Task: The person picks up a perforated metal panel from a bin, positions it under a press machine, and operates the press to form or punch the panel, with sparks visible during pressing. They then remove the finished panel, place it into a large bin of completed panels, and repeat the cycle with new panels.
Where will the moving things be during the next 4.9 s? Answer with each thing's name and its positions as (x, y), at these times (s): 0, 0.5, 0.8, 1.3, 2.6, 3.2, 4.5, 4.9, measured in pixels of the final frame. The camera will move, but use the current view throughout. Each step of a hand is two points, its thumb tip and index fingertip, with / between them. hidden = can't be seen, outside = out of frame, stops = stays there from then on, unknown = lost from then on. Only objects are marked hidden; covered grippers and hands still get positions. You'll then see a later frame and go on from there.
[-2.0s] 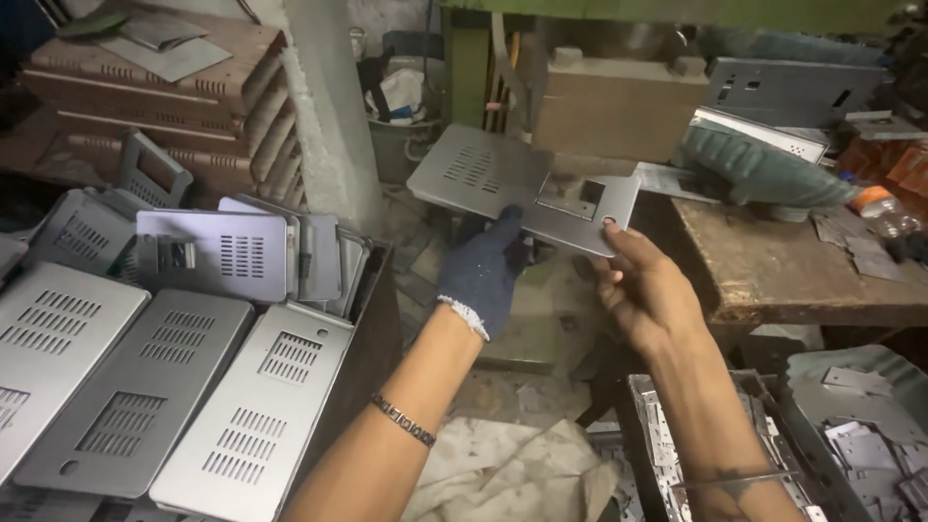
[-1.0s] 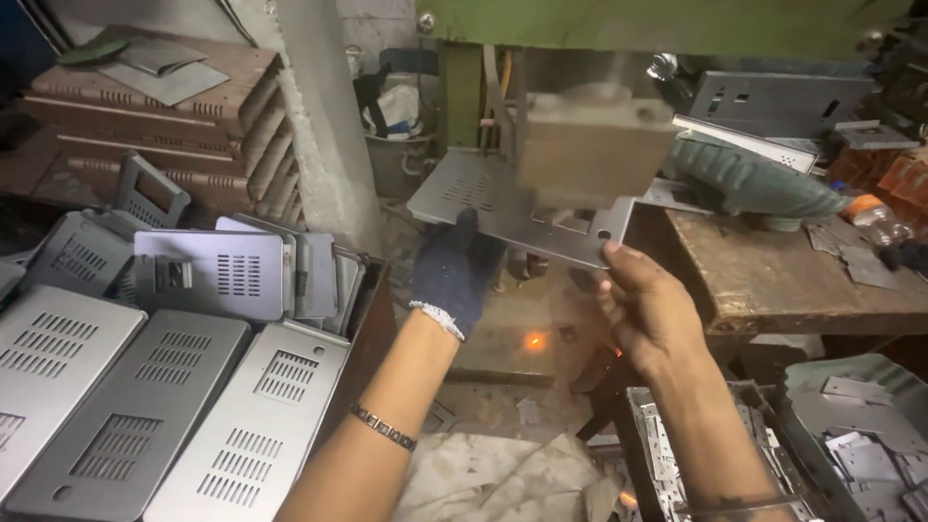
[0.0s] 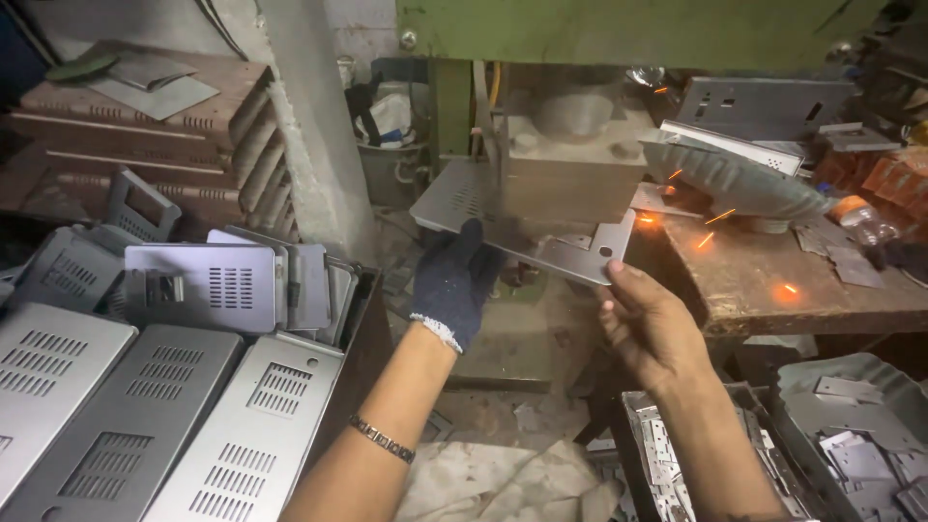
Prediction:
vented metal panel with square window: (519, 225) (505, 213) (495, 215) (489, 216) (552, 394) (622, 366) (554, 403) (586, 359)
left hand: (472, 228)/(469, 222) (451, 218)/(454, 212) (442, 217)/(449, 211) (446, 216)/(453, 212) (495, 355)/(503, 340) (547, 422)/(554, 409) (465, 474)/(464, 441) (527, 410)/(533, 402)
right hand: (619, 268)/(615, 267) (597, 257)/(593, 253) (582, 256)/(581, 253) (603, 276)/(579, 281) (602, 379)/(590, 362) (686, 393)/(685, 365) (908, 408)/(908, 413) (834, 376)/(756, 340)

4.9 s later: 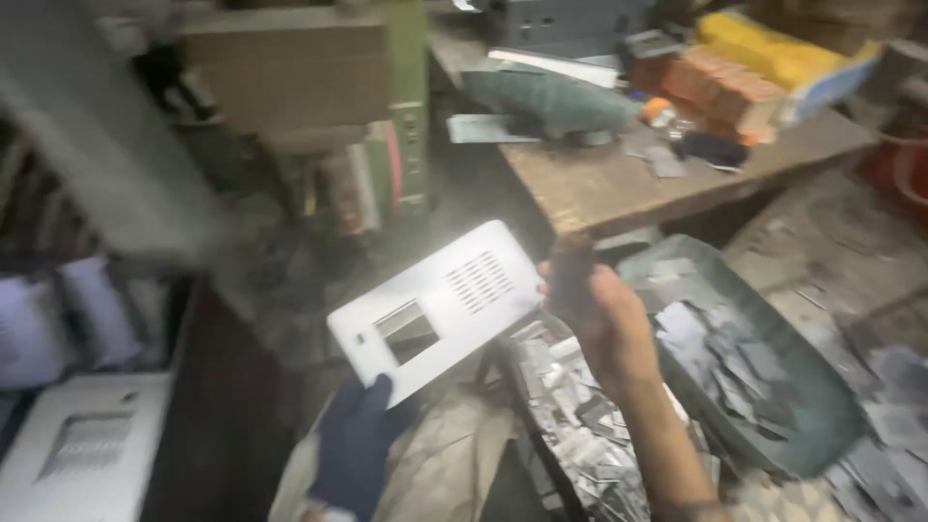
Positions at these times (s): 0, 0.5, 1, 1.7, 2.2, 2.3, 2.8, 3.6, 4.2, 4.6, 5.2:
vented metal panel with square window: (438, 312) (439, 311) (471, 349) (460, 353) (451, 352) (451, 352) (452, 352) (448, 347) (429, 322) (412, 264) (407, 218)
small square metal cover plate: (571, 283) (412, 341) (428, 372) (413, 367) (404, 370) (404, 369) (405, 368) (399, 360) (376, 336) (354, 282) (351, 232)
left hand: (386, 380)/(396, 368) (389, 380)/(396, 361) (386, 393)/(401, 383) (384, 397)/(392, 382) (373, 401)/(381, 383) (373, 402)/(381, 382) (372, 400)/(382, 380) (361, 373)/(376, 367) (339, 345)/(344, 352) (308, 292)/(322, 291) (314, 237)/(327, 238)
right hand: (621, 275)/(567, 257) (413, 365)/(441, 320) (481, 372)/(479, 371) (450, 384)/(462, 361) (441, 388)/(454, 361) (441, 388)/(454, 362) (444, 385)/(456, 357) (438, 384)/(454, 354) (420, 356)/(440, 326) (402, 301)/(416, 273) (394, 238)/(415, 229)

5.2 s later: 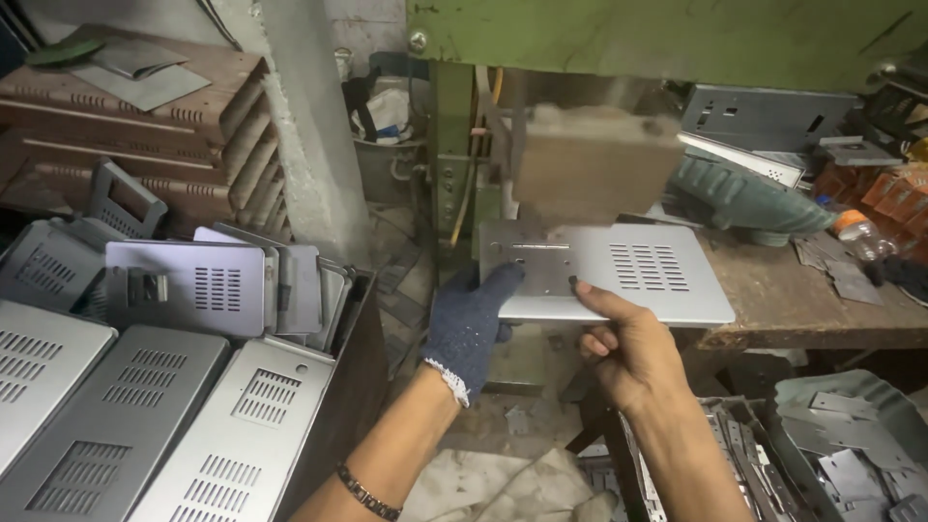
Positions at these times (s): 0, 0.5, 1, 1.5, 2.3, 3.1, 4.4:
vented metal panel with square window: (602, 273) (603, 272) (616, 272) (620, 272) (623, 272) (591, 266) (629, 339)
small square metal cover plate: (542, 273) (545, 272) (555, 269) (557, 269) (561, 270) (531, 264) (563, 342)
left hand: (513, 270)/(515, 271) (511, 268)/(514, 273) (528, 267)/(526, 271) (528, 265)/(527, 271) (533, 266)/(532, 270) (501, 263)/(498, 267) (532, 353)/(530, 320)
right hand: (584, 289)/(603, 284) (584, 288)/(602, 284) (597, 288)/(608, 283) (601, 287)/(611, 281) (603, 287)/(614, 282) (574, 285)/(586, 278) (607, 384)/(616, 343)

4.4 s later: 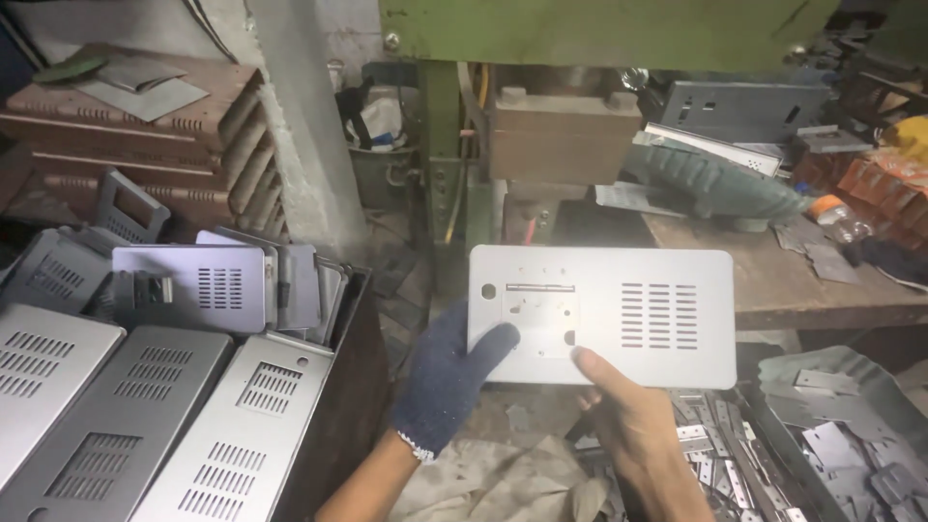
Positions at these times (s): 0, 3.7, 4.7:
left hand: (510, 331)/(509, 303) outside (84, 384)/(49, 347)

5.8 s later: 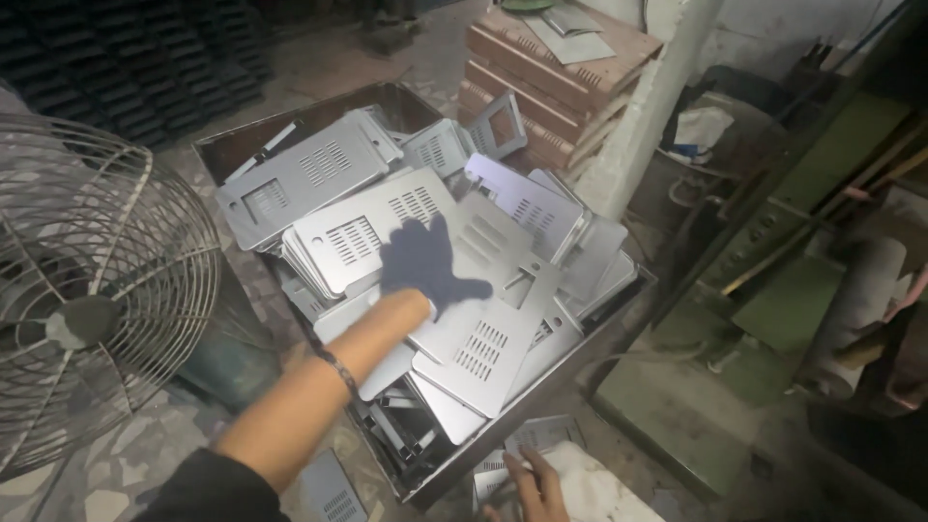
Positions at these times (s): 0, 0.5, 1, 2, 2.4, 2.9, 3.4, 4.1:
vented metal panel with square window: (496, 331) (495, 294) (494, 329) stops
vented metal panel with square window: (423, 294) (375, 310) (401, 287) (740, 368) (774, 411) (744, 384) (717, 388) (717, 397)
small metal hinge: hidden hidden hidden hidden hidden outside outside (737, 450)
left hand: (486, 304)/(440, 226) (511, 272)/(496, 249) (478, 311)/(470, 248) (688, 394)/(719, 387) (733, 475)/(742, 473) (695, 440)/(709, 442) (672, 432)/(685, 427) (678, 450)/(692, 446)
right hand: (490, 503)/(509, 458) (518, 504)/(513, 481) (510, 515)/(510, 487) outside outside outside outside (738, 467)/(748, 419)

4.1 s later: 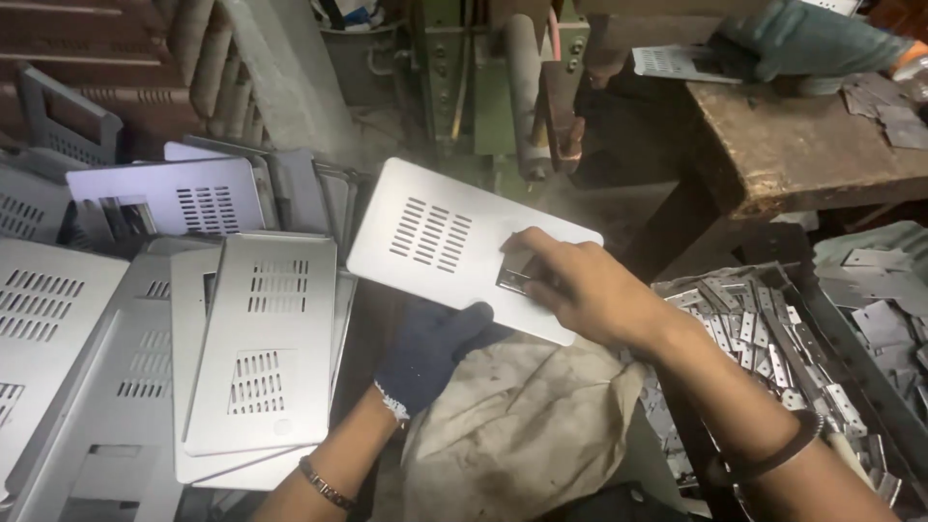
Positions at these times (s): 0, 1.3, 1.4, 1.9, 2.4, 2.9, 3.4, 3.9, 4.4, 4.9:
vented metal panel with square window: (473, 249) (456, 243) (458, 243) (458, 250) (456, 243) (485, 190) (518, 88) (520, 89) (520, 92) (525, 85)
small metal hinge: (518, 276) (505, 266) (506, 269) (506, 274) (508, 268) (549, 210) (571, 106) (572, 105) (571, 107) (580, 101)
left hand: (483, 310)/(494, 295) (457, 296)/(462, 275) (456, 295)/(460, 273) (444, 287)/(454, 258) (445, 286)/(457, 262) (475, 234)/(477, 213) (507, 113)/(499, 108) (508, 117)/(498, 113) (510, 121)/(495, 114) (475, 115)/(477, 105)
right hand: (526, 289)/(510, 244) (556, 299)/(552, 283) (555, 302)/(550, 288) (555, 301)/(550, 286) (564, 298)/(558, 286) (621, 242)/(610, 227) (634, 120)/(627, 125) (634, 120)/(627, 125) (635, 121)/(627, 125) (643, 117)/(628, 123)

